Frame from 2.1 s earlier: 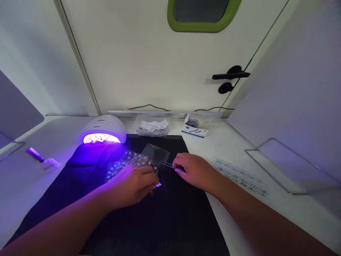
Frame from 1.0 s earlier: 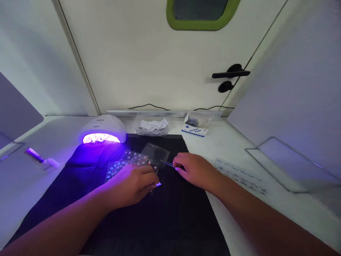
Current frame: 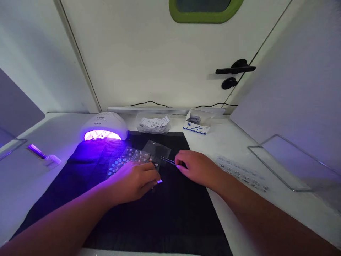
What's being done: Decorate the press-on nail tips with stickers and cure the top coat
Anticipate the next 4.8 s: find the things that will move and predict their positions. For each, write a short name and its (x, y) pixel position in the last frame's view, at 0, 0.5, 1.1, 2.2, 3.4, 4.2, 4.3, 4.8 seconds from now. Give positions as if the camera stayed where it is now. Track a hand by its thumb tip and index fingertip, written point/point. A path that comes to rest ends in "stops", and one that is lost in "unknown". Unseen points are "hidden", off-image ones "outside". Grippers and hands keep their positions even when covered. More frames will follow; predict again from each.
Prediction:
left hand: (155, 180)/(157, 183) (155, 179)/(156, 184) (156, 180)/(156, 184) (156, 180)/(157, 184) (153, 179)/(160, 174) stops

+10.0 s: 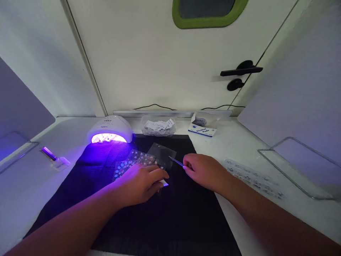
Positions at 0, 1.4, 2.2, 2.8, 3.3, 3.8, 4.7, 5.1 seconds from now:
small white wipe pad: (165, 183) (164, 182) (168, 182) (168, 181) (174, 184) (173, 183) stops
left hand: (160, 182)/(166, 180) (162, 182)/(167, 178) (167, 183)/(167, 176) (169, 187)/(168, 176) (170, 191)/(169, 189) (167, 187)/(169, 190) (164, 185)/(169, 185) (166, 190)/(170, 188)
right hand: (186, 166)/(187, 170) (182, 167)/(185, 167) (168, 184)/(171, 185) (173, 180)/(174, 184) (178, 179)/(175, 182) (175, 179)/(174, 181) (170, 188)/(173, 191) (171, 189)/(175, 195)

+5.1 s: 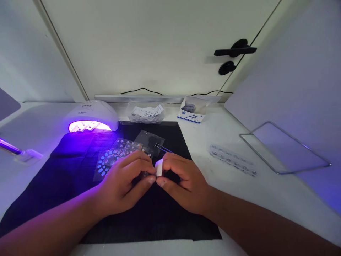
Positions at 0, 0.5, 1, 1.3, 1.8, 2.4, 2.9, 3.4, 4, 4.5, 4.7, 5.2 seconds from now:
small white wipe pad: (159, 168) (159, 169) (159, 169) (158, 169) (159, 170) (158, 172) (159, 176) (160, 175) (161, 177) (158, 176) (161, 178) (163, 176)
right hand: (157, 176)/(161, 181) (158, 174)/(165, 183) (159, 173)/(165, 185) (160, 174)/(164, 186) (160, 184)/(162, 189) (159, 174)/(164, 186) (159, 176)/(164, 185) (160, 174)/(165, 183) (160, 175)/(163, 183) (159, 177)/(162, 184) (160, 175)/(162, 183) (162, 173)/(167, 182)

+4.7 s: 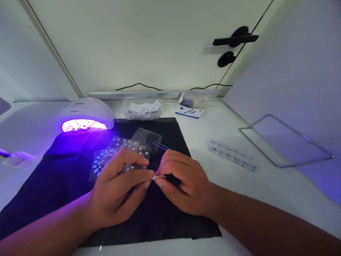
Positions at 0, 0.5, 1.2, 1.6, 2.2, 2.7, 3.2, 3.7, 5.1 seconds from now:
small white wipe pad: (158, 177) (159, 175) (156, 177) (156, 175) (155, 175) (156, 177) (155, 175) (156, 163) (156, 160)
gold holder strip with nail tips: hidden hidden (83, 125) (83, 125) (83, 125) (83, 125) (83, 125) (83, 125) (64, 137)
left hand: (142, 175)/(154, 174) (142, 175)/(155, 177) (143, 172)/(153, 175) (141, 174)/(153, 176) (143, 174)/(153, 171) (143, 174)/(153, 175) (142, 176)/(152, 176) (110, 133)/(111, 123) (67, 145)/(62, 142)
right hand: (156, 174)/(158, 183) (159, 172)/(163, 182) (156, 172)/(162, 184) (158, 172)/(164, 184) (157, 174)/(163, 184) (157, 172)/(163, 182) (157, 172)/(164, 184) (161, 159)/(163, 170) (160, 157)/(164, 165)

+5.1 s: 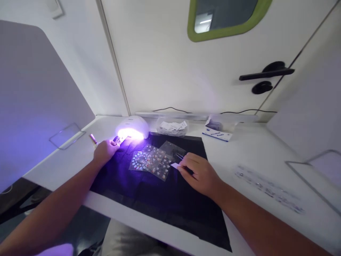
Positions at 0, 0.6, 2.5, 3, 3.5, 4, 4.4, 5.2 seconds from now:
blue metal tweezers: (181, 156) (183, 157) (180, 156) (178, 157) (180, 159) (193, 168) stops
small white wipe pad: (175, 166) (176, 161) (175, 166) (171, 171) (170, 180) (172, 174) (176, 189) (178, 197)
gold holder strip with nail tips: (118, 141) (117, 166) (159, 189) (159, 189) (159, 189) (159, 189) (159, 189) hidden
left hand: (118, 146)/(115, 144) (107, 176)/(105, 177) unknown
right hand: (178, 164)/(181, 172) (179, 161)/(180, 167) (179, 165)/(181, 172) (173, 171)/(174, 174) (173, 180)/(173, 181) (179, 173)/(179, 163) (192, 217)/(186, 204) (174, 236)/(167, 200)

